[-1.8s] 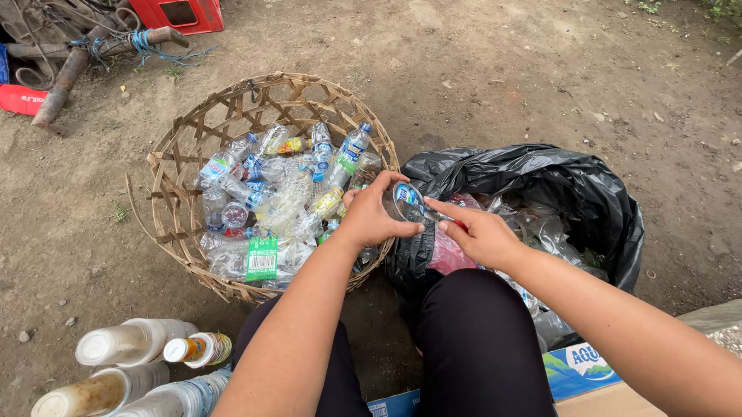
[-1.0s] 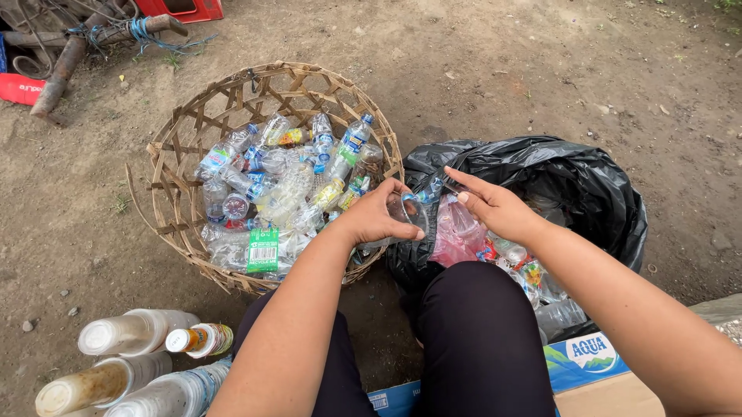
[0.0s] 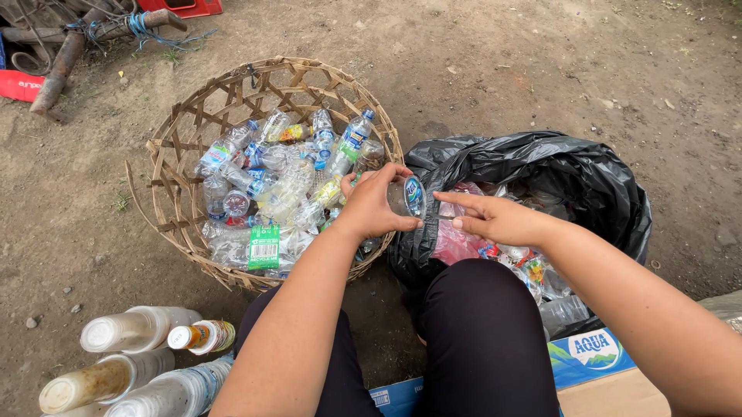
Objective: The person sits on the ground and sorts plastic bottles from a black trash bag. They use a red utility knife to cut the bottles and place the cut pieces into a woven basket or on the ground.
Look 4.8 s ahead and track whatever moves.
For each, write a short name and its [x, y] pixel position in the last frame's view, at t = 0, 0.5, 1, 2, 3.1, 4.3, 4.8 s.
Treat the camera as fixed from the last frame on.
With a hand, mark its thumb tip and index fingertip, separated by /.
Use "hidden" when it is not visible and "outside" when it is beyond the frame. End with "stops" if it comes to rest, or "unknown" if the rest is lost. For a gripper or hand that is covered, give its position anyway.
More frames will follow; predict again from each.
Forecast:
red utility knife: [468, 218] [461, 208] [449, 198] [434, 197] [452, 197] [505, 193] [448, 207]
small clear plastic cup: [405, 198] [415, 208] [418, 193] [400, 182] [404, 195] [406, 190] [392, 160]
blue printed cup lid film: [414, 195] [423, 196] [425, 182] [417, 178] [434, 185] hidden hidden
left hand: [419, 227]/[409, 176] [419, 231]/[414, 191] [417, 202]/[415, 171] [401, 204]/[397, 198] [414, 213]/[396, 208] [400, 185]/[392, 180] [394, 169]/[356, 139]
right hand: [458, 221]/[441, 196] [450, 215]/[433, 191] [449, 205]/[438, 192] [433, 198]/[425, 186] [458, 203]/[444, 191] [484, 199]/[493, 188] [410, 198]/[414, 181]

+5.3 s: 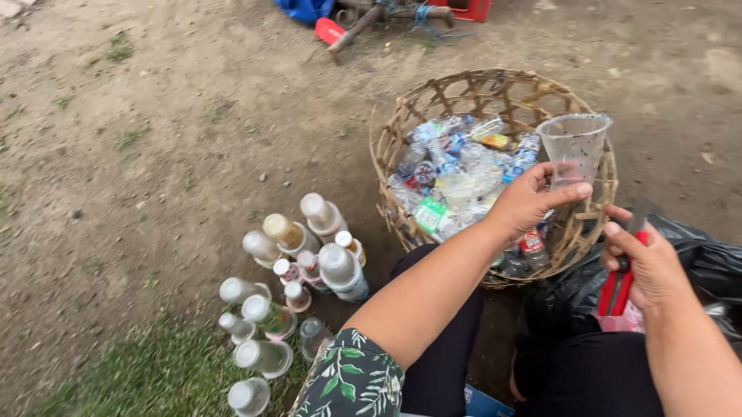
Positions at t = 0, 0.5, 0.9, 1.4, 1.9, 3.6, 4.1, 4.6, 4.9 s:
red utility knife: [624, 264] [614, 254] [614, 256] [615, 260] [612, 259] outside [719, 409] outside outside
small clear plastic cup: [573, 151] [273, 228] [315, 236] [338, 249] [334, 253] hidden hidden hidden hidden
tall clear plastic cup: hidden hidden hidden hidden hidden hidden hidden [706, 402] outside
left hand: [578, 193]/[577, 167] [265, 261]/[253, 226] [308, 257]/[309, 215] [333, 272]/[344, 222] [335, 264]/[331, 237] unknown
right hand: [613, 229]/[608, 209] [602, 216]/[599, 209] [603, 216]/[601, 209] [601, 215]/[600, 211] [596, 214]/[595, 209] outside [685, 391]/[709, 404] [716, 405]/[717, 411] outside

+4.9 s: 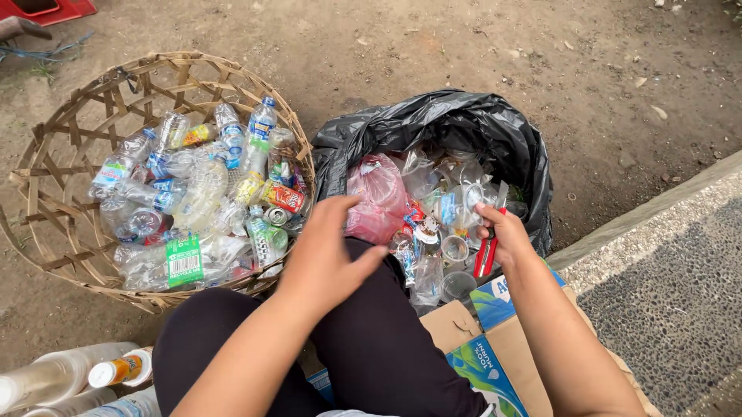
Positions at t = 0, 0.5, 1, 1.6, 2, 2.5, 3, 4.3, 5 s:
red utility knife: [490, 235] [485, 233] [486, 226] [490, 212] [493, 219] [504, 217] [500, 217] [505, 193] [505, 188]
tall clear plastic cup: [461, 208] [465, 202] [457, 201] [446, 199] [450, 198] [455, 192] [455, 191] [456, 180] [452, 169]
left hand: [377, 256]/[356, 202] [456, 240]/[457, 169] [449, 232]/[448, 176] [444, 226]/[435, 168] [440, 222]/[436, 179] [441, 218]/[440, 176] [443, 205]/[432, 177] [439, 176]/[426, 165] [438, 170]/[425, 152]
right hand: [477, 205]/[484, 211] [472, 200]/[477, 208] [461, 207]/[470, 209] [457, 206]/[462, 200] [464, 197]/[466, 193] [478, 189]/[480, 189] [476, 193]/[482, 194] [476, 179]/[481, 180] [468, 179]/[482, 178]

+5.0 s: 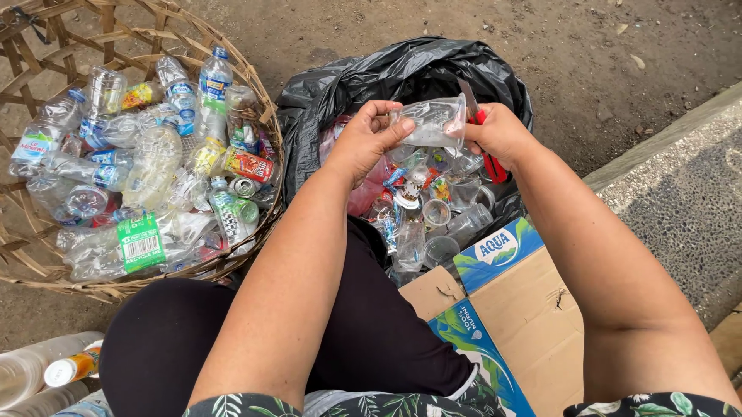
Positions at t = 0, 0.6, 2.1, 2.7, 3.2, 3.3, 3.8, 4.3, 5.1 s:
red utility knife: [485, 139] [455, 230] [442, 165] [352, 179] [193, 317] [198, 315] [246, 275] [210, 326] outside
tall clear plastic cup: [430, 123] [407, 120] [388, 123] [259, 137] [22, 385] [34, 376] [108, 291] [33, 374] outside
wide clear plastic cup: [442, 251] [442, 251] [389, 162] [219, 272] outside outside outside outside outside
left hand: [416, 123]/[401, 106] [393, 120]/[372, 109] [355, 117]/[367, 134] [184, 278]/[223, 262] outside outside outside outside outside
right hand: [447, 132]/[462, 131] [452, 245]/[459, 242] [413, 148]/[419, 132] [310, 126]/[310, 116] [119, 303]/[118, 284] [127, 298]/[124, 280] [180, 243]/[185, 243] [136, 298]/[132, 286] outside

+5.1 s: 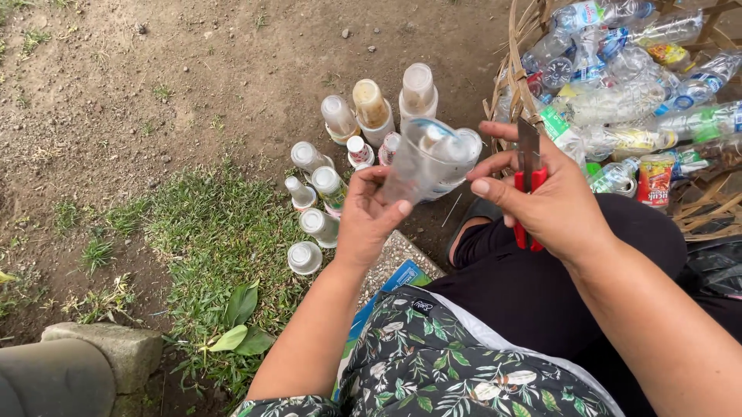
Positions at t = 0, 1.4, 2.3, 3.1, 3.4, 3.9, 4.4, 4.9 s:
red utility knife: [529, 191] [670, 207] outside outside outside [689, 199] [591, 162] [573, 143]
small clear plastic cup: hidden hidden [634, 196] [437, 124] [452, 137] [457, 128] [497, 138] [504, 140]
tall clear plastic cup: [420, 162] [410, 220] [402, 228] stops
tall stack of clear cups with blue print: [457, 160] [457, 160] [547, 196] [449, 152] [457, 160] [460, 154] [485, 157] [501, 148]
left hand: [403, 209]/[385, 172] [403, 219]/[407, 202] [475, 228]/[478, 191] [452, 209]/[429, 181] [452, 213]/[428, 183] [456, 208]/[431, 180] [473, 205]/[450, 170] [480, 198]/[460, 161]
right hand: [484, 186]/[487, 133] [672, 163]/[666, 146] outside outside outside [693, 156]/[689, 137] [553, 141]/[568, 113] [521, 151]/[545, 109]

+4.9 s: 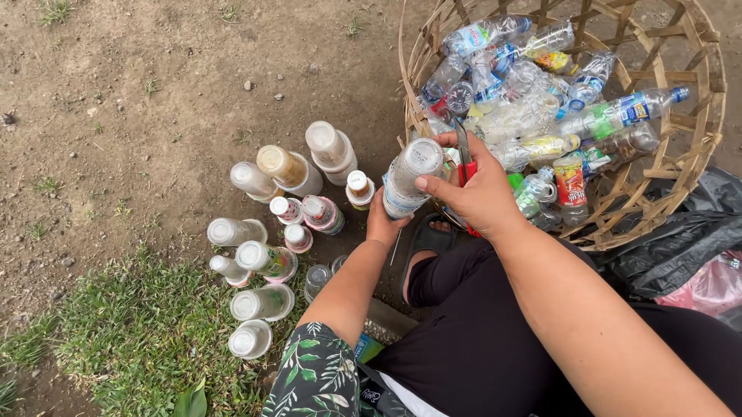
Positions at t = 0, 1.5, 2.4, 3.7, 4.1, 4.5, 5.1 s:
red utility knife: [467, 171] [476, 174] [496, 174] [502, 170] [503, 174] [502, 173] [508, 171]
small clear plastic cup: [420, 162] [423, 143] [336, 234] [354, 253] [353, 263] [356, 257] [357, 246]
tall stack of clear cups with blue print: [409, 182] [428, 177] [430, 182] stops
left hand: [415, 218]/[387, 186] [434, 194]/[399, 150] [347, 270]/[327, 230] [358, 262]/[353, 234] [353, 274]/[352, 255] [350, 265]/[354, 244] [362, 253]/[345, 238]
right hand: [423, 187]/[436, 144] [431, 173]/[452, 133] [473, 164]/[475, 126] [476, 166]/[477, 127] [479, 166]/[479, 131] stops

